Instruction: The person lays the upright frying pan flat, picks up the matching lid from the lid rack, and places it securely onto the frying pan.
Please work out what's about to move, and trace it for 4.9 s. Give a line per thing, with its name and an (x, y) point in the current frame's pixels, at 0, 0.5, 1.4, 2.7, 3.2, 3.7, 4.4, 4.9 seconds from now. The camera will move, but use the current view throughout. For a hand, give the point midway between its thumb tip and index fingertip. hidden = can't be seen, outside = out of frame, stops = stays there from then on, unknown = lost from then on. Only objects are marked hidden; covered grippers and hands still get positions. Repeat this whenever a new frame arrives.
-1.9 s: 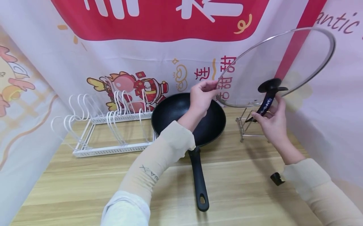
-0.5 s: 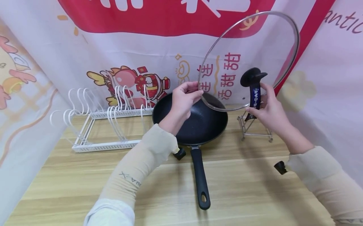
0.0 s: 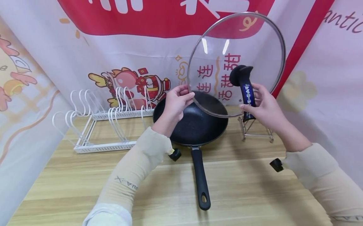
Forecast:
glass pan lid with black handle: (237, 65) (227, 69) (220, 73) (204, 81) (201, 84) (198, 87) (197, 90) (196, 92)
left hand: (190, 89) (186, 94) (186, 101) (172, 104) (169, 104) (168, 105) (168, 110) (168, 112)
right hand: (241, 94) (237, 92) (233, 82) (216, 76) (211, 75) (208, 74) (204, 76) (202, 78)

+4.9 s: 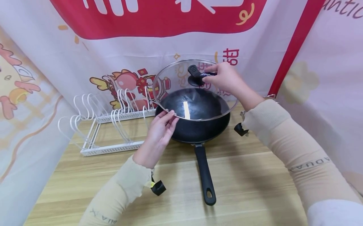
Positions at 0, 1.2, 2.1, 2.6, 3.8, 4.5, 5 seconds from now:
glass pan lid with black handle: (195, 90) (193, 95) (191, 99) (192, 100) (190, 107) (190, 110) (191, 112)
left hand: (168, 111) (167, 115) (162, 119) (161, 120) (159, 125) (159, 128) (161, 129)
right hand: (201, 75) (198, 81) (195, 86) (196, 87) (194, 95) (193, 98) (194, 99)

